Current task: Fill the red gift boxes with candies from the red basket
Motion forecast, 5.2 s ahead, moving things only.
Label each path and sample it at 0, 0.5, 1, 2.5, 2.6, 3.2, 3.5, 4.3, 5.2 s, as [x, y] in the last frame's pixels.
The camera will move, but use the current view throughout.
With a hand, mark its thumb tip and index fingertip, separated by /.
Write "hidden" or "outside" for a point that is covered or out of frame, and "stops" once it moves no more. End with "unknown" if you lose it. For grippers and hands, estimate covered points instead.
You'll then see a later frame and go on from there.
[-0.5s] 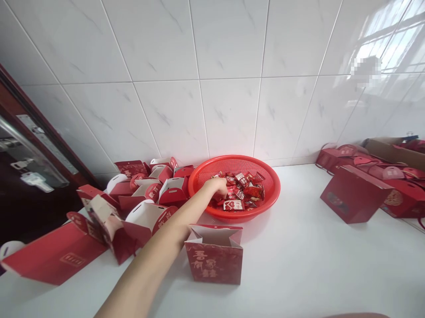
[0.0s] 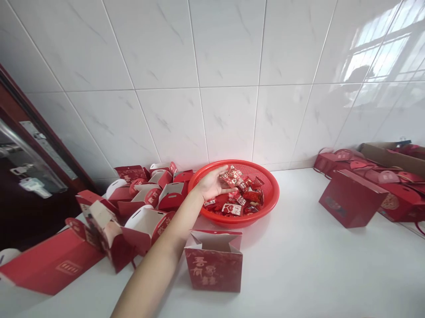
bunch of red wrapped candies: [230, 178] [232, 181] [222, 176] [220, 178] [221, 178] [222, 179] [223, 180] [222, 181] [226, 181]
left hand: [232, 169]/[233, 174] [237, 184]/[236, 177] [230, 172]/[230, 172] [222, 169]/[219, 177] [222, 169]/[218, 177] [221, 169]/[217, 177] [221, 169]/[219, 177] [222, 172]/[225, 176] [228, 173]/[227, 175]

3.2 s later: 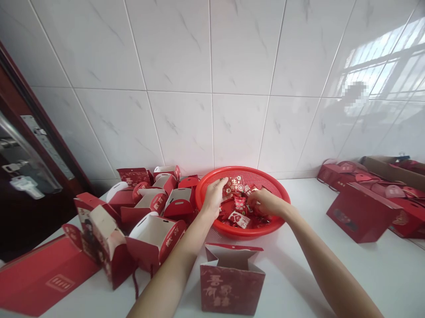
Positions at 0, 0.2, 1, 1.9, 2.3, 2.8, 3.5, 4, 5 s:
left hand: [233, 176]/[228, 184] [233, 176]/[230, 184] [232, 179]/[236, 183] [242, 180]/[239, 183] [247, 182]/[242, 184] [239, 177]/[233, 183] stops
right hand: [260, 206]/[249, 210] [257, 185]/[251, 184] [253, 190]/[242, 188] [245, 187]/[245, 181] [245, 184]/[244, 179] [270, 212]/[246, 200] [252, 197]/[243, 181] [262, 226]/[251, 225] [253, 190]/[249, 184]

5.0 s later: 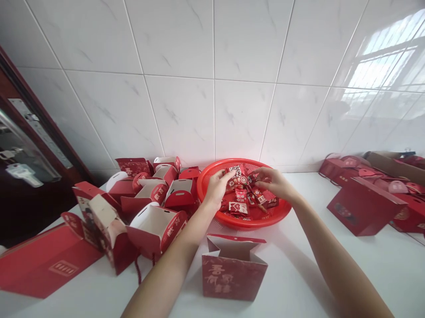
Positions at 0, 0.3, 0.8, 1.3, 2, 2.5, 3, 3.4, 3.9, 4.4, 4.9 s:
bunch of red wrapped candies: [236, 176] [232, 173] [233, 173] [221, 169] [225, 169] [225, 169] [226, 167] [229, 162] [230, 162] outside [210, 275]
small red wrapped candy: hidden hidden hidden hidden hidden [253, 188] [253, 164] [248, 170] [253, 181] [259, 254] [256, 243]
left hand: [240, 170]/[235, 174] [237, 167]/[231, 174] [242, 172]/[236, 166] [222, 164]/[216, 166] [224, 166]/[221, 167] [225, 166]/[222, 167] [229, 166]/[225, 166] [232, 161]/[227, 155] [227, 152]/[227, 162] outside [213, 282]/[224, 285]
right hand: [255, 183]/[250, 176] [253, 178]/[257, 173] [243, 183]/[248, 178] [253, 187]/[248, 188] [257, 204]/[244, 188] [256, 193]/[248, 193] [254, 162]/[252, 164] [242, 175]/[243, 173] [252, 185]/[251, 175] [280, 267]/[270, 276] [264, 246]/[262, 259]

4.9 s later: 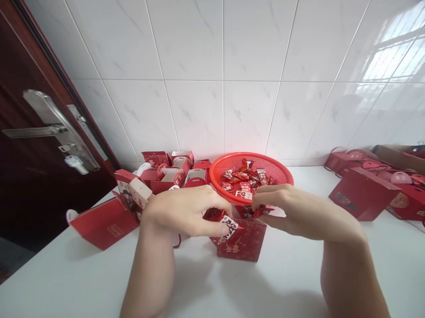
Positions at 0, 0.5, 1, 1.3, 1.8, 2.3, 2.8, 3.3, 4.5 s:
bunch of red wrapped candies: [224, 226] [223, 227] [220, 222] [231, 204] [238, 190] [247, 208] [247, 209] hidden hidden
dark red candy packet with gold print: hidden hidden hidden hidden hidden [187, 289] [187, 289] [187, 289] [254, 193]
left hand: [226, 229]/[234, 234] [224, 231]/[237, 231] [227, 228]/[231, 228] [234, 204]/[241, 198] [236, 200]/[236, 192] [232, 203]/[231, 197] [233, 207]/[233, 205] [232, 200]/[232, 201] [229, 198]/[230, 204]
right hand: [264, 213]/[262, 221] [256, 219]/[247, 223] [254, 211]/[254, 217] [249, 198]/[244, 205] [255, 186]/[256, 189] [255, 203]/[254, 209] [257, 199]/[257, 210] [243, 212]/[239, 218] [252, 200]/[242, 199]

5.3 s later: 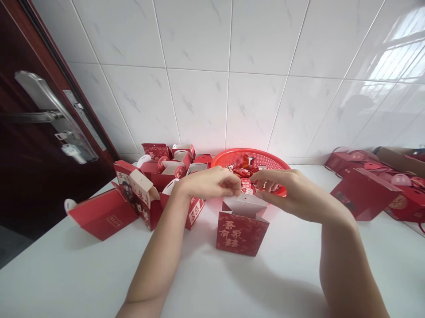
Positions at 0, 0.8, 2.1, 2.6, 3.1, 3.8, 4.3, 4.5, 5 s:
red gift box with gold characters and floral print: [242, 229] [249, 195] [255, 191] [256, 188] [264, 183] [333, 193] [339, 193] stops
left hand: [232, 193]/[236, 200] [234, 148]/[234, 138] [246, 164]/[246, 159] [247, 162]/[245, 156] [251, 158]/[249, 151] [242, 152]/[241, 150] [245, 156]/[243, 156] [246, 158]/[246, 157] [253, 163]/[250, 164]
right hand: [257, 189]/[253, 191] [260, 173]/[258, 166] [264, 161]/[261, 159] [266, 161]/[265, 162] [273, 158]/[273, 163] [349, 179]/[348, 184] [334, 189]/[341, 182] [299, 197]/[295, 191] [302, 200]/[300, 195]

